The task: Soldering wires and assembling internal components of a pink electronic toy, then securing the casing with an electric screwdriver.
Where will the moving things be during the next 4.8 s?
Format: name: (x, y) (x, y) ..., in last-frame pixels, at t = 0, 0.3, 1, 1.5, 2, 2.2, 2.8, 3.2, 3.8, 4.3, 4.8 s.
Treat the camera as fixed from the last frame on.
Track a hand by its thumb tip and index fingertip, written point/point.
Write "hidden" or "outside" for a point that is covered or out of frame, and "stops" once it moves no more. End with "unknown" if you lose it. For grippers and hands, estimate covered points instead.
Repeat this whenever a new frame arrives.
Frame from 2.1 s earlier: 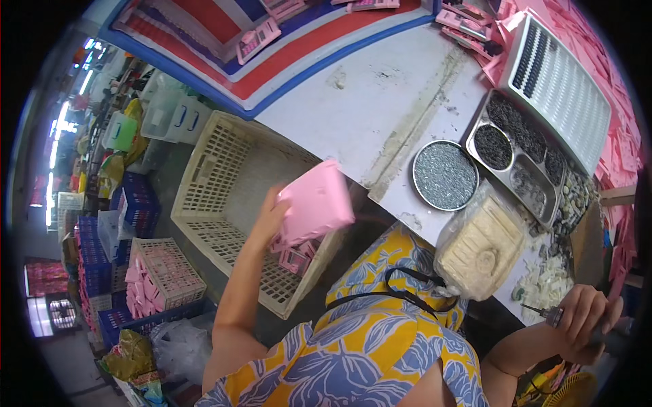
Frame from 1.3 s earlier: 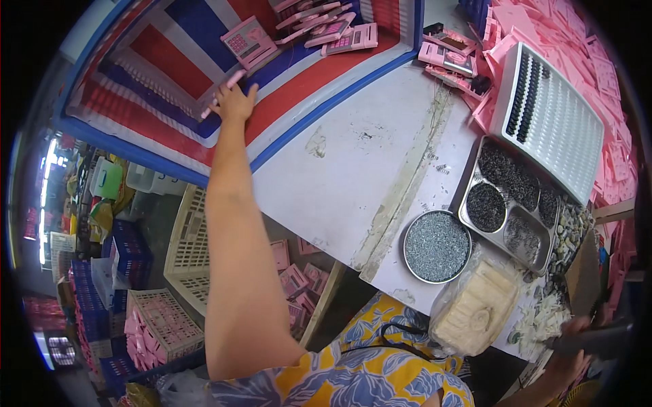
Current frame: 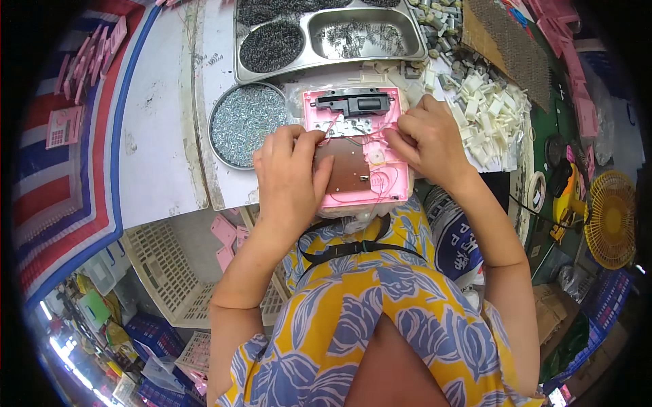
left hand: (324, 161)/(318, 136) (382, 181)/(395, 160) (358, 227)/(365, 218) (332, 245)/(324, 241) (335, 217)/(335, 207) (337, 218)/(339, 206) (337, 224)/(336, 214) (332, 220)/(331, 208) (327, 218)/(328, 206) (326, 220)/(327, 207) (364, 49)/(362, 41)
right hand: (391, 134)/(410, 140) (391, 130)/(414, 134) (389, 217)/(380, 192) (337, 213)/(340, 207) (472, 50)/(474, 48) outside unknown

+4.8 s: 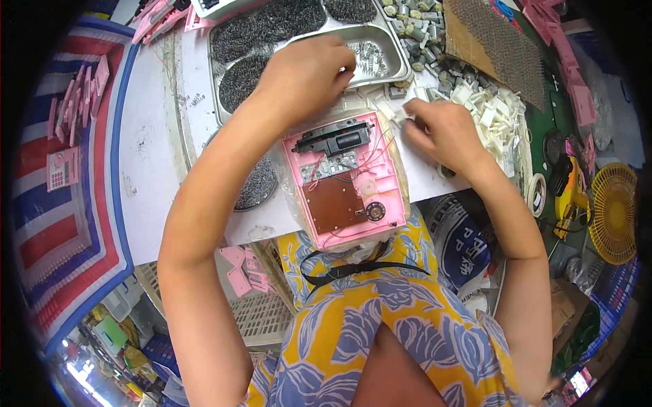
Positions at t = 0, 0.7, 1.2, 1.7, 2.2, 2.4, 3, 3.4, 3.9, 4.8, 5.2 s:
white plastic latch: (399, 115) (457, 148) (377, 219) (392, 234) (389, 184) (381, 186) stops
gray plastic latch: hidden hidden hidden hidden hidden hidden hidden (414, 98) (449, 169) (469, 163) (450, 166)
small metal spring: hidden (339, 62) (343, 212) (373, 233) (367, 186) (363, 189) hidden hidden hidden hidden hidden
left hand: (346, 74)/(342, 65) (346, 59)/(343, 48) (330, 208)/(331, 195) (376, 242)/(375, 228) (364, 228)/(368, 198) (364, 229)/(370, 200) (362, 224)/(369, 189) (375, 197)/(368, 164) (440, 163)/(432, 156) (470, 16)/(461, 9) (434, 135)/(436, 123)
right hand: (409, 123)/(411, 115) (452, 159)/(448, 132) (390, 229)/(382, 210) (410, 247)/(402, 229) (408, 188)/(400, 172) (402, 189)/(390, 176) (424, 137)/(420, 120) (415, 112)/(422, 86) (456, 175)/(454, 168) (475, 179)/(473, 154) (456, 174)/(449, 154)

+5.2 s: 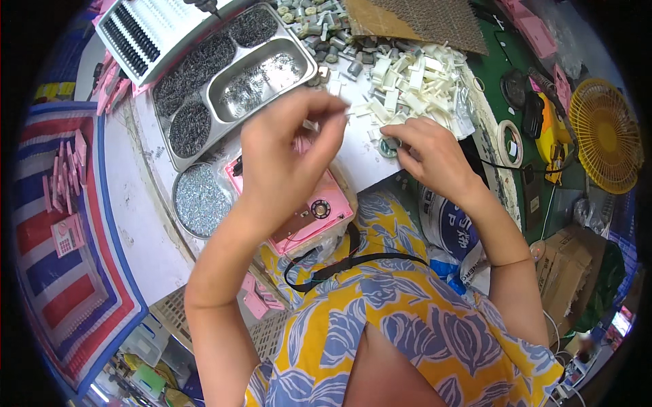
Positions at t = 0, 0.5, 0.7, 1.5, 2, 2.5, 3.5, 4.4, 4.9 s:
pink toy panel with circuit board and wires: (301, 198) (301, 198) (301, 198) (301, 198) (301, 198) (304, 183) (293, 187) stops
gray plastic latch: (392, 142) (372, 172) (340, 192) (335, 213) (327, 222) (370, 180) (307, 159) stops
small dark spring: hidden hidden (336, 215) (324, 218) (322, 225) (358, 182) hidden hidden hidden
left hand: (336, 121)/(335, 109) (332, 213)/(325, 191) (333, 214)/(316, 181) (326, 225)/(312, 214) (320, 224)/(308, 215) (306, 164)/(295, 161) (271, 181)/(262, 178) (290, 188)/(285, 182) (287, 196)/(272, 173)
right hand: (402, 149)/(386, 131) (381, 185)/(365, 149) (351, 206)/(332, 171) (341, 226)/(330, 201) (340, 230)/(326, 212) (377, 191)/(372, 173) (322, 157)/(312, 143) (309, 171)/(305, 165) (315, 190)/(312, 181)

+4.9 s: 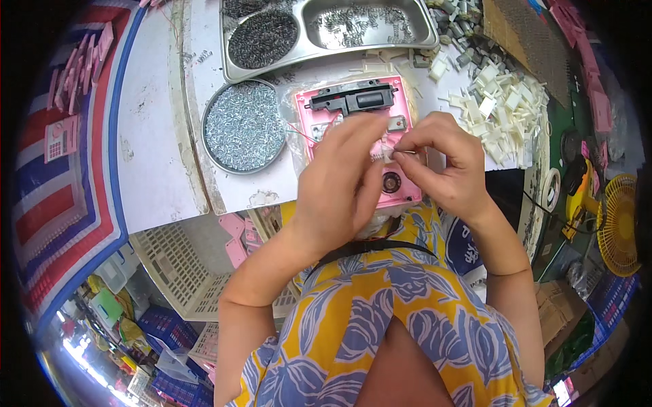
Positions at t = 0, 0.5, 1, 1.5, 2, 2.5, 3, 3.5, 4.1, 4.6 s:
black soldering iron: hidden hidden hidden (483, 179) (473, 177) (474, 181) (480, 173) (467, 171) (482, 169) (467, 170)
left hand: (370, 154)/(371, 122) (368, 142)/(371, 138) (382, 132)/(379, 124) (387, 133)/(384, 126) (386, 135)/(384, 125) (387, 135)/(384, 126) (393, 133)/(386, 125) stops
right hand: (400, 159)/(403, 148) (547, 163)/(551, 160) (606, 210)/(600, 215) (477, 179)/(483, 162) (458, 174)/(462, 159) (460, 185)/(471, 169) (464, 175)/(474, 158) (451, 174)/(460, 157) (475, 173)/(482, 156) (451, 173)/(458, 156)

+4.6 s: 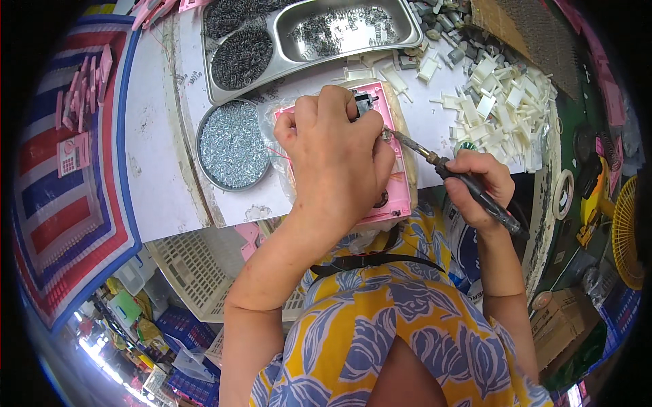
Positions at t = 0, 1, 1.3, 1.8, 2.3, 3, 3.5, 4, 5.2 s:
black soldering iron: (461, 180) (458, 178) (471, 177) (478, 177) (479, 177) (487, 175) (463, 180) (463, 179) (470, 181)
right hand: (443, 183)/(450, 165) (443, 183)/(451, 167) (458, 180)/(465, 164) (465, 184)/(473, 165) (467, 183)/(476, 164) (476, 180)/(486, 160) (447, 183)/(456, 165) (448, 182)/(457, 165) (455, 184)/(464, 166)

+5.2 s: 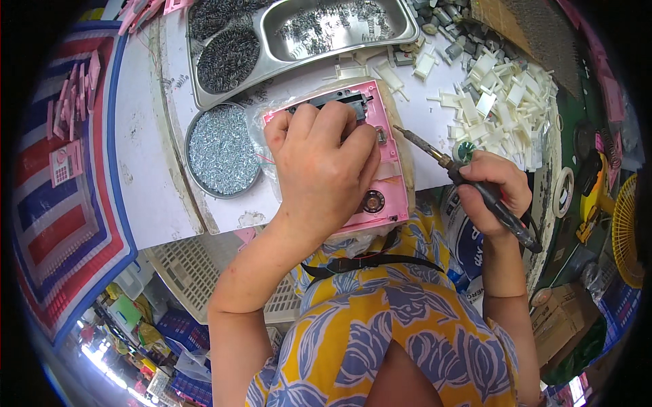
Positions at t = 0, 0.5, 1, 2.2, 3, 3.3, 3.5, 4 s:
black soldering iron: (470, 183) (466, 184) (477, 179) (349, 108) (443, 171) (432, 177) (426, 178) (421, 181)
left hand: (371, 142)/(365, 143) (366, 144)/(367, 134) (292, 178)/(283, 163) (317, 148)/(323, 148) (332, 142)/(320, 147) stops
right hand: (454, 186)/(463, 168) (451, 188)/(461, 169) (467, 182)/(474, 163) (340, 144)/(319, 93) (427, 181)/(435, 151) (418, 184)/(423, 158) (412, 182)/(413, 160) (404, 180)/(401, 169)

